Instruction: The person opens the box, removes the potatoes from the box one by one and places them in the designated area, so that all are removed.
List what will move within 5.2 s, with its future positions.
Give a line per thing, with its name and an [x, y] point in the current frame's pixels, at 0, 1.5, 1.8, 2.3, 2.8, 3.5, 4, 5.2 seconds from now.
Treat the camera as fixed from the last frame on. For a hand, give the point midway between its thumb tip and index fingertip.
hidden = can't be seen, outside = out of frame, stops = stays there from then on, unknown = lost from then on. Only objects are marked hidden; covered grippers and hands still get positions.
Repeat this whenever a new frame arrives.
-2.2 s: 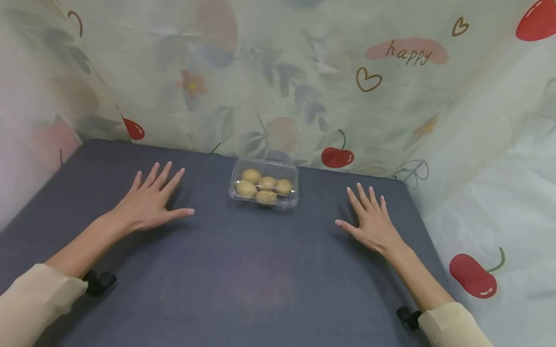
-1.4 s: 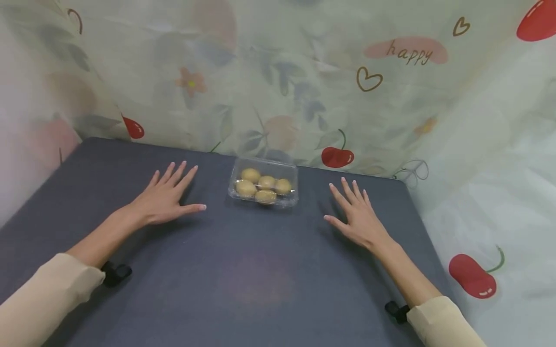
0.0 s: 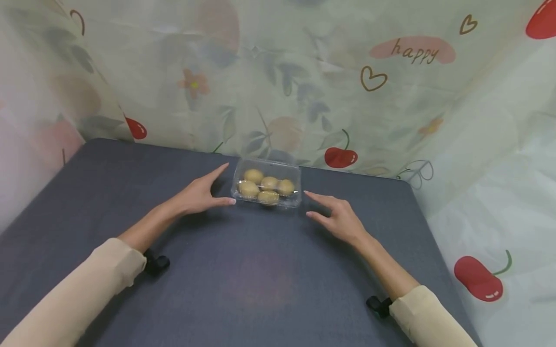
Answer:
right hand: [306, 203] [295, 201] [295, 202] [295, 202] [295, 201] [295, 200] [296, 199] [303, 179]

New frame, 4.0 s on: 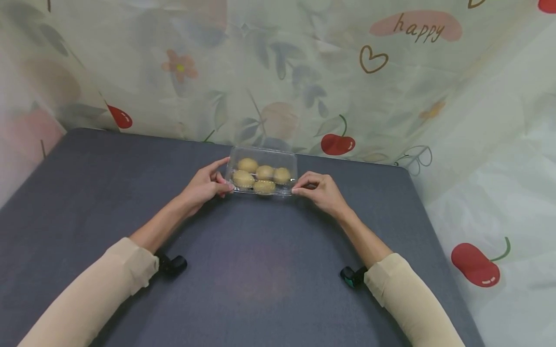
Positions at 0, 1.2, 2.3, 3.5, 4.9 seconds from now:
right hand: [293, 190] [300, 170] [303, 144] [306, 126] [291, 160]

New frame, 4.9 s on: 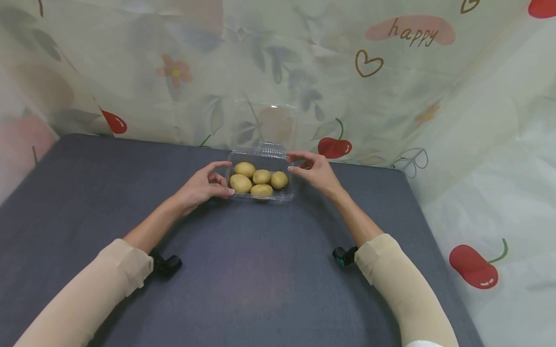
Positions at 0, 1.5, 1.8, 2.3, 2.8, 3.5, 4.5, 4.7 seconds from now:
small yellow potato: [279, 180] [278, 179] [279, 179] [279, 179] [281, 174] [288, 168] [313, 169] [318, 168]
right hand: [288, 163] [276, 178] [276, 178] [276, 179] [277, 174] [286, 167] [310, 168] [316, 167]

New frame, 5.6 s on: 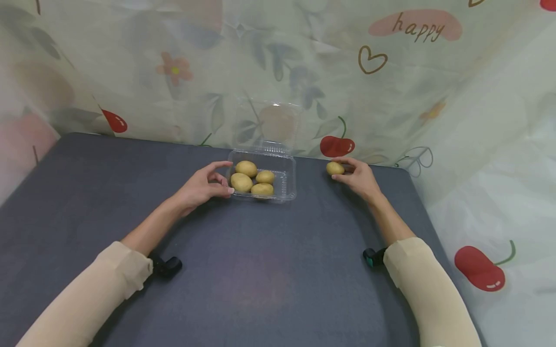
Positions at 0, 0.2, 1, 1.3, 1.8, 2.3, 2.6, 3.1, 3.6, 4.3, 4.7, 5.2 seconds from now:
right hand: [330, 168] [330, 167] [329, 165] [330, 164] [331, 157] [324, 155] [316, 156] [303, 161] [291, 166] [272, 169] [267, 170] [260, 173]

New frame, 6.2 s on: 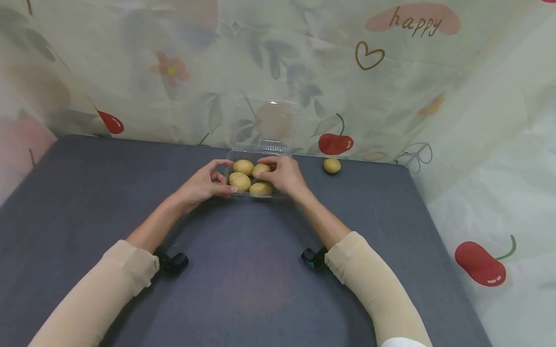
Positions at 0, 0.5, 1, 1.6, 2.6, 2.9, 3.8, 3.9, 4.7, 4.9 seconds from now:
small yellow potato: [261, 172] [269, 164] [278, 160] [296, 157] [321, 153] [327, 154] [344, 159] [346, 159] [350, 166] [349, 166]
right hand: [258, 169] [265, 163] [275, 159] [292, 156] [317, 153] [324, 153] [339, 157] [340, 158] [345, 165] [344, 165]

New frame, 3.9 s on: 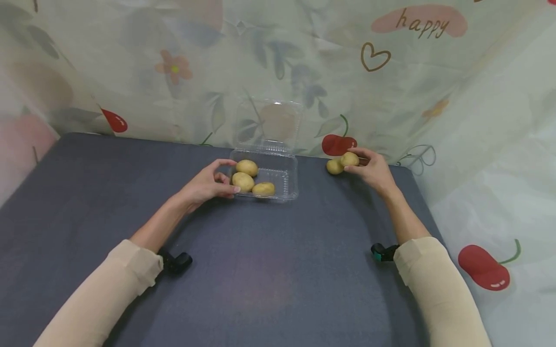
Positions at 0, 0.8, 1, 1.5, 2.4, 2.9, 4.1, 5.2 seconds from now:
right hand: [343, 159] [349, 166] [347, 166] [345, 168] [352, 159] [345, 159] [319, 170] [285, 176]

